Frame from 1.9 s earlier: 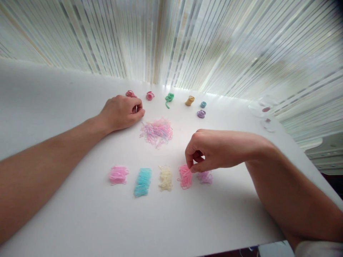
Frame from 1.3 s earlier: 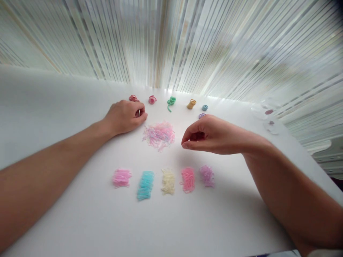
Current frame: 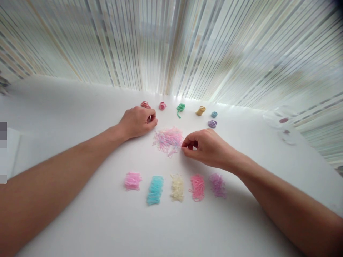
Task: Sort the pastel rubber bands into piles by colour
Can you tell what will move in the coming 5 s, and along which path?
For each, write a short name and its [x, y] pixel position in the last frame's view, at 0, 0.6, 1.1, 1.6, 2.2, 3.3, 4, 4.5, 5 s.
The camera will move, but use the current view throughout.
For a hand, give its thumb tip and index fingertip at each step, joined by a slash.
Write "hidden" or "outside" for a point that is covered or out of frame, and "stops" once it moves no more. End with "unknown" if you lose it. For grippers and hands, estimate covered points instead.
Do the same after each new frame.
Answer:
light blue rubber band: [179, 148] [185, 156] [185, 161] [183, 164] [163, 193] [155, 205] hidden hidden hidden
right hand: [187, 150]/[184, 153] [194, 158]/[193, 162] [194, 163]/[189, 163] [193, 164]/[192, 168] [175, 191]/[171, 203] [164, 200]/[167, 211] [197, 130]/[201, 138] [185, 151]/[179, 153] [189, 158]/[188, 164]

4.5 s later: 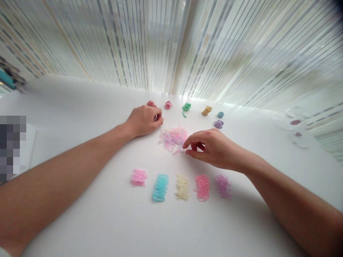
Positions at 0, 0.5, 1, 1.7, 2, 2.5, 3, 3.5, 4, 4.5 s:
lilac rubber band: [182, 151] [185, 155] [187, 156] [187, 158] [188, 158] [194, 162] [194, 162] [193, 150] [193, 151] [200, 154]
right hand: [191, 151]/[184, 152] [194, 158]/[193, 164] [196, 158]/[188, 155] [195, 158]/[192, 160] [195, 159]/[195, 163] [199, 165]/[201, 169] [200, 164]/[204, 168] [199, 152]/[200, 154] [198, 154]/[199, 156] [203, 157]/[214, 161]

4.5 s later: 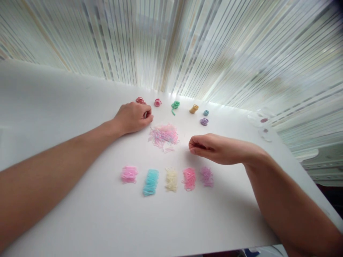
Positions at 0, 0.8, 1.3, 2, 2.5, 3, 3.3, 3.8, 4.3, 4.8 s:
light pink rubber band: [169, 150] [169, 150] [169, 150] [169, 150] [169, 150] [169, 150] [169, 148] [169, 151] [177, 154] [177, 154]
light pink looped rubber band: hidden hidden [165, 151] [165, 151] [165, 151] [165, 151] [165, 149] [168, 149] [186, 154] [188, 156]
right hand: [190, 152]/[199, 155] [189, 146]/[189, 150] [189, 152]/[186, 149] [184, 149]/[184, 154] [185, 148]/[183, 151] [174, 150]/[174, 154] [175, 150]/[175, 154] [174, 149]/[174, 154] [188, 143]/[190, 151] [190, 142]/[191, 149]

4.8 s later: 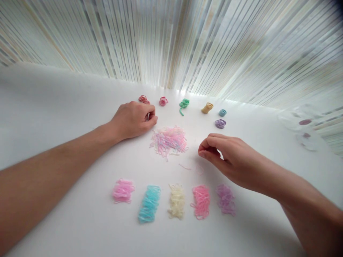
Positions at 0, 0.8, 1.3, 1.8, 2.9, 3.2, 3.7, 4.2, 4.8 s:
lilac rubber band: [195, 141] [194, 153] [198, 151] [224, 169] hidden hidden hidden hidden hidden
right hand: [202, 151]/[203, 159] [200, 152]/[198, 156] [205, 151]/[207, 156] [230, 170]/[236, 179] [245, 191]/[253, 199] [224, 165]/[224, 167] [190, 154]/[191, 155] [191, 171]/[190, 167] [190, 168]/[192, 170]

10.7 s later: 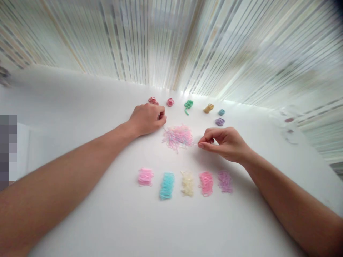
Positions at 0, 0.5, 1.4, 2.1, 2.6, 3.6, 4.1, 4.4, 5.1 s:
light pink rubber band: [195, 146] [161, 171] hidden hidden hidden hidden hidden hidden hidden
light pink looped rubber band: hidden hidden hidden [206, 162] [203, 161] [147, 175] [147, 175] [146, 176] hidden
right hand: [197, 148]/[201, 148] [167, 169]/[167, 175] [189, 151]/[188, 156] [207, 164]/[210, 162] [208, 163]/[209, 166] [155, 174]/[152, 180] [154, 174]/[152, 180] [152, 177]/[150, 179] [202, 133]/[206, 134]

